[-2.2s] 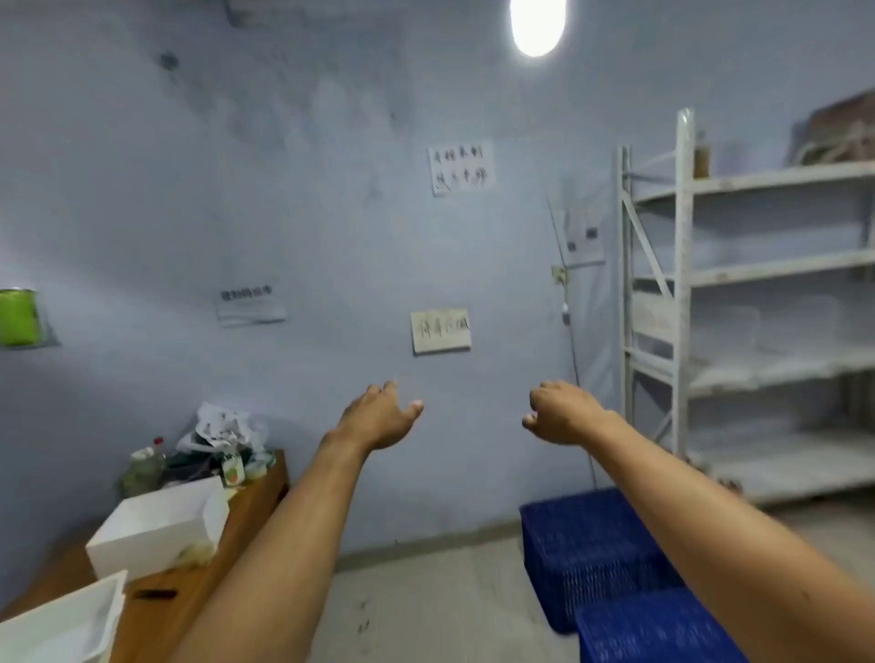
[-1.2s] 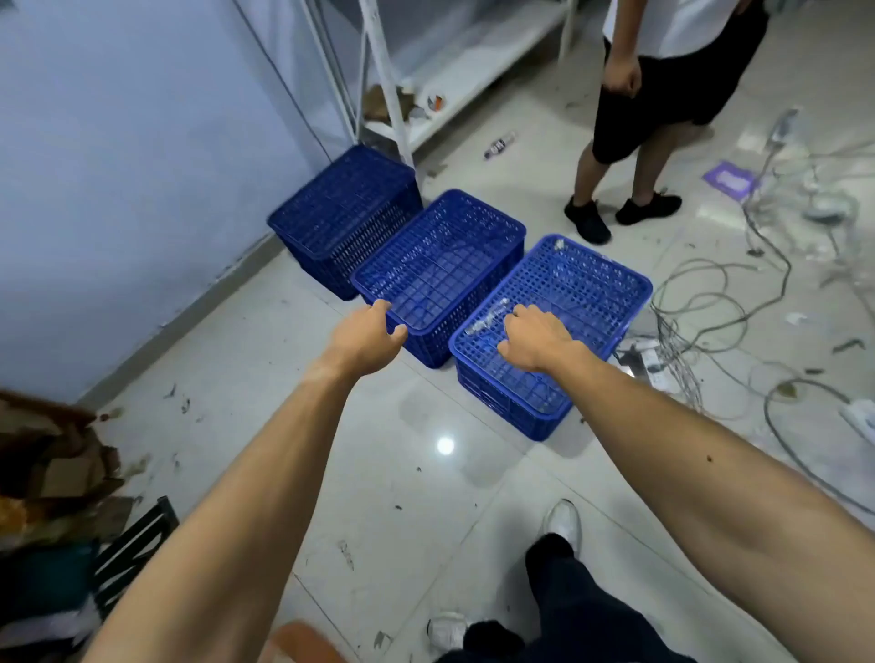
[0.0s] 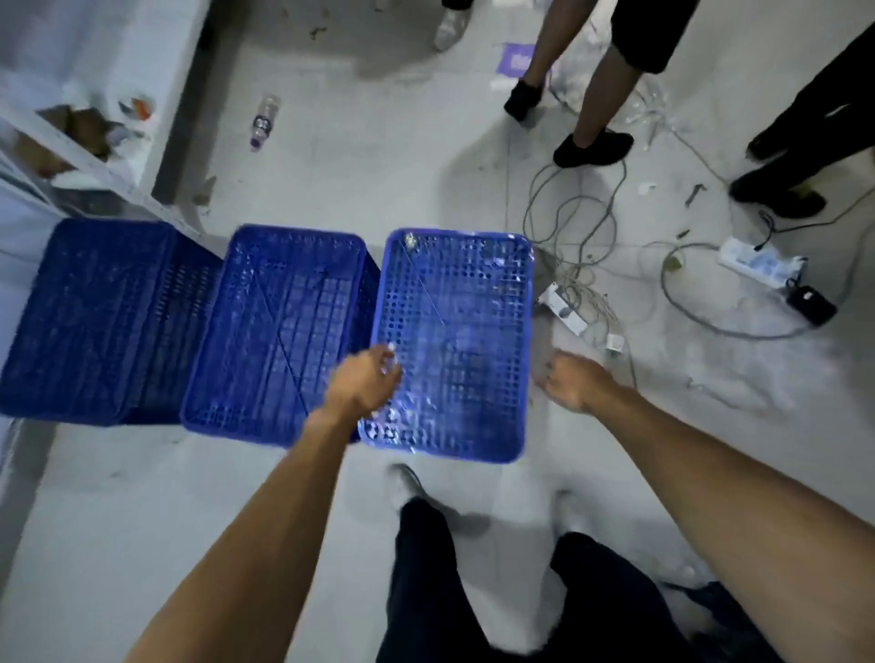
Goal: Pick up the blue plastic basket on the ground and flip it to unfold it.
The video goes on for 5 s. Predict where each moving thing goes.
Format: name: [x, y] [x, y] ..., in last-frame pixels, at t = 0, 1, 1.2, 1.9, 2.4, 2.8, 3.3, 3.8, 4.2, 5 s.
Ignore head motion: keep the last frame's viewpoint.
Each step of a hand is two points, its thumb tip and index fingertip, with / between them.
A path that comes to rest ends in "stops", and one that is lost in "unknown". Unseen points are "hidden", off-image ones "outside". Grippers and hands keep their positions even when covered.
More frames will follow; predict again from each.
blue plastic basket: [451, 344] [459, 353] [456, 352] [465, 362] [472, 395] [482, 436] [499, 459] [504, 454] [503, 457] [497, 464]
left hand: [399, 364]/[390, 357] [393, 370]/[382, 352] [392, 370]/[381, 353] [393, 364]/[376, 366] [391, 403]/[376, 406] [394, 449]/[381, 451] [418, 466]/[406, 469] [425, 474]/[414, 472] [437, 488]/[418, 468] [523, 520]/[509, 477]
right hand: [539, 376]/[548, 367] [501, 370]/[526, 369] [499, 369]/[525, 370] [544, 344]/[551, 357] [556, 375]/[564, 386] [570, 439]/[577, 449] [591, 475]/[594, 486] [591, 471]/[596, 484] [590, 478]/[596, 485] [553, 485]/[565, 493]

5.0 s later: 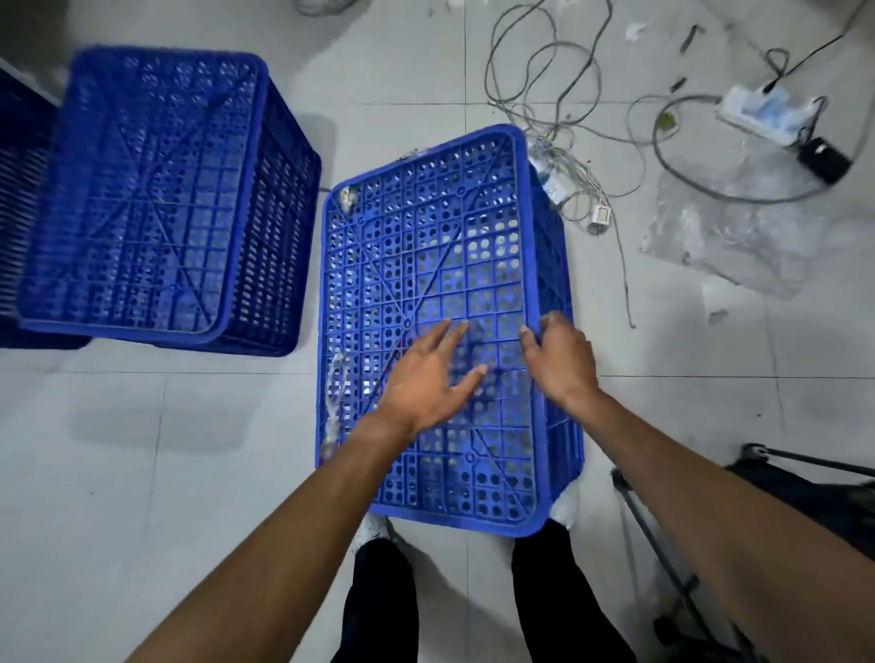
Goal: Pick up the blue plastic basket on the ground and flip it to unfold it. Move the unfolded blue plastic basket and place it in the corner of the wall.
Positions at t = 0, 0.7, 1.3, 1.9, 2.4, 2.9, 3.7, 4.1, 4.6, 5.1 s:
blue plastic basket: [451, 328] [399, 329] [442, 320] [482, 336] [477, 337] [454, 323] [416, 339] [402, 332] stops
left hand: [483, 365]/[462, 317] [383, 368]/[351, 324] [375, 346]/[356, 310] [389, 361]/[377, 343] [380, 378]/[370, 360] [432, 344]/[431, 326] [333, 356]/[320, 352] [294, 358]/[281, 355] [300, 371]/[289, 375] [298, 356]/[291, 365]
right hand: [526, 326]/[541, 338] [463, 339]/[482, 324] [555, 357]/[551, 370] [584, 334]/[580, 350] [578, 328]/[576, 350] [484, 317]/[497, 329] [448, 339]/[460, 330] [508, 355]/[532, 347] [511, 322]/[518, 331] [509, 315]/[520, 321]

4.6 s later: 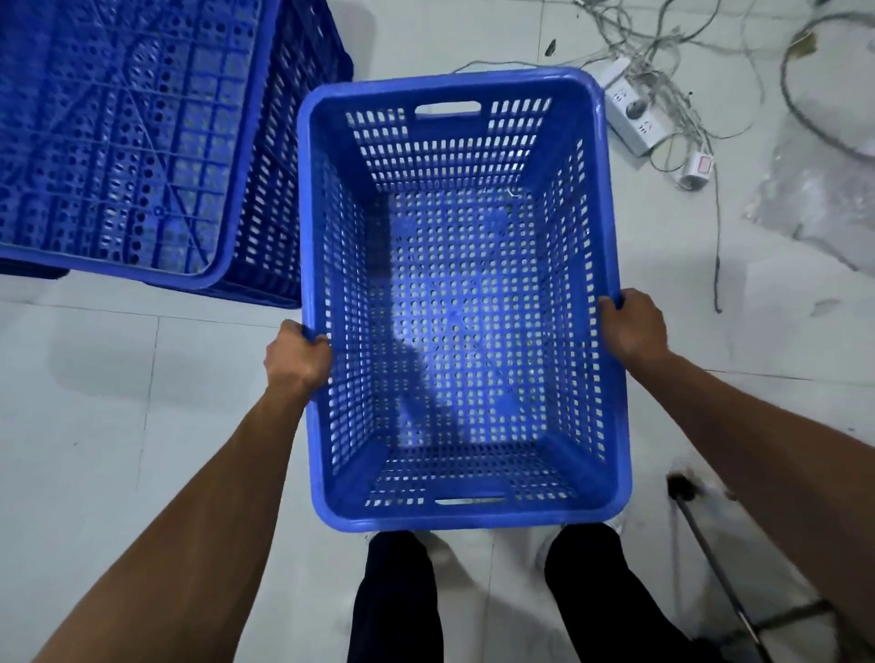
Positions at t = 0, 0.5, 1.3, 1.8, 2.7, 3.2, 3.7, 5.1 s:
blue plastic basket: [461, 303] [460, 306] [511, 367] [460, 507] outside outside outside outside
left hand: [320, 337]/[305, 340] [319, 317]/[308, 328] [329, 352]/[303, 352] [93, 656]/outside unknown
right hand: [604, 297]/[607, 310] [602, 288]/[613, 297] [706, 294]/[732, 300] [775, 329]/[808, 315] outside outside unknown

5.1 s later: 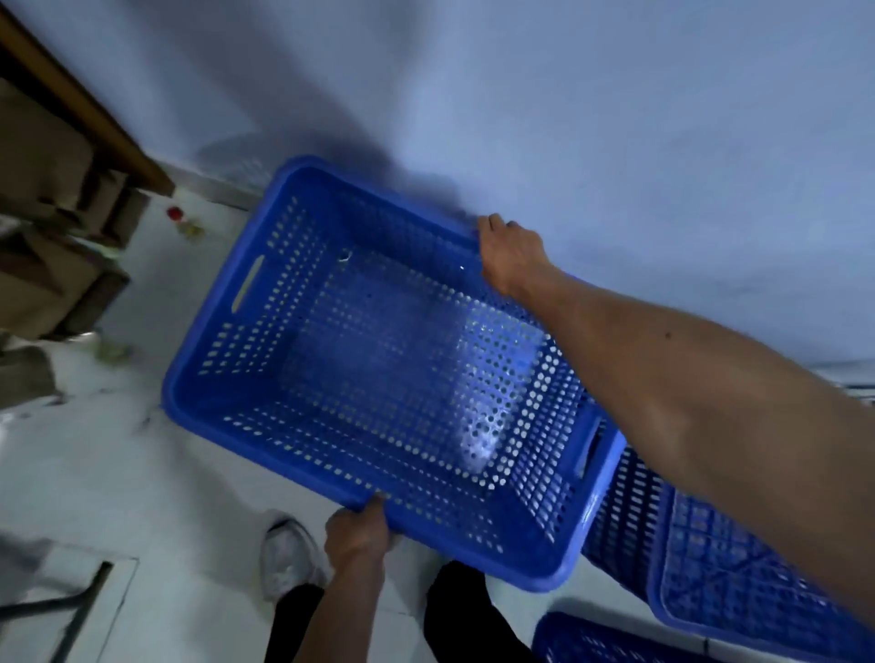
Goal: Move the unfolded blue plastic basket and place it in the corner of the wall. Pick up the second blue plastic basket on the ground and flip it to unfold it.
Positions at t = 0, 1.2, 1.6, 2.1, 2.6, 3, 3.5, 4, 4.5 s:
blue plastic basket: [399, 369] [433, 338] [438, 345] [440, 343] stops
left hand: [383, 493]/[380, 515] [399, 423]/[381, 435] [386, 459]/[369, 439] [385, 452]/[371, 424] [455, 476]/[410, 423] outside/[724, 522] unknown
right hand: [493, 258]/[489, 227] [446, 425]/[464, 375] [432, 475]/[432, 457] [437, 477]/[441, 452] [603, 528]/[590, 498] outside unknown

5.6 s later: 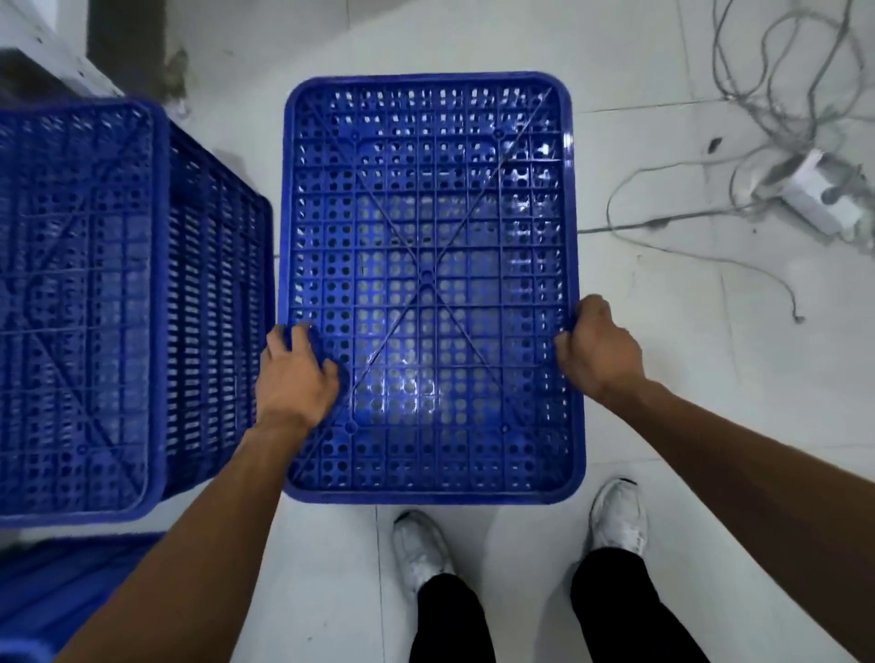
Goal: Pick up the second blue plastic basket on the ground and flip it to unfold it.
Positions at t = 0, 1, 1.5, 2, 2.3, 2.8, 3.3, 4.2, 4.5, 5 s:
blue plastic basket: [429, 287] [494, 301] [508, 282] [486, 276] [464, 273] [439, 268] [425, 284] [407, 304] [473, 300] [544, 294]
left hand: [329, 360]/[301, 328] [452, 374]/[410, 339] [460, 347]/[430, 322] [566, 325]/[550, 310] [663, 330]/[628, 297] [429, 261]/[401, 270] [293, 281]/[265, 284] [237, 331]/[224, 346] [347, 316]/[332, 332] [494, 308]/[469, 320]
right hand: [566, 332]/[581, 320] [684, 332]/[695, 300] [707, 321]/[714, 307] [688, 282]/[699, 290] [604, 278]/[629, 285] [431, 296]/[430, 291] [539, 309]/[573, 282] [495, 286]/[520, 315] [614, 282]/[630, 317] [769, 297]/[773, 332]

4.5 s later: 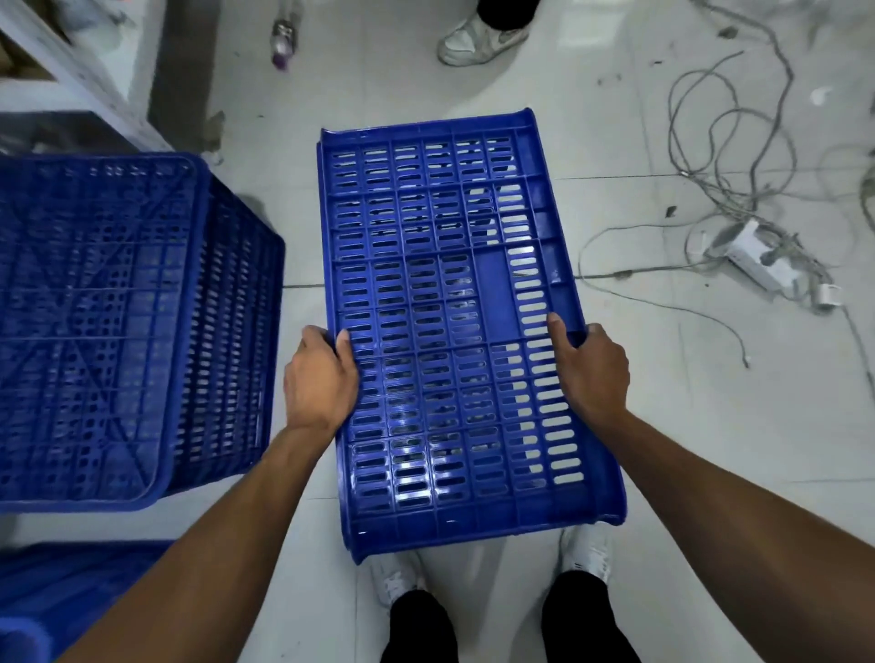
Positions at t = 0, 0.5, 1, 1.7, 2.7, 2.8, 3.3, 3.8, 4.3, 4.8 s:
blue plastic basket: [458, 332] [569, 332] [530, 330] [440, 338] [368, 373] [366, 374] [366, 373] [416, 393] [518, 494] outside
left hand: [341, 331]/[328, 344] [460, 330]/[441, 340] [432, 360]/[398, 348] [446, 320]/[417, 330] [254, 411]/[235, 418] [253, 411]/[232, 419] [252, 413]/[231, 405] [278, 399]/[262, 414] [207, 581]/[185, 617] unknown
right hand: [553, 313]/[571, 343] [674, 330]/[685, 360] [628, 338]/[642, 361] [406, 406]/[424, 391] [480, 341]/[513, 340] [479, 333]/[505, 340] [478, 325]/[500, 342] [539, 303]/[564, 326] [740, 258]/[754, 295] [597, 313]/[693, 263]

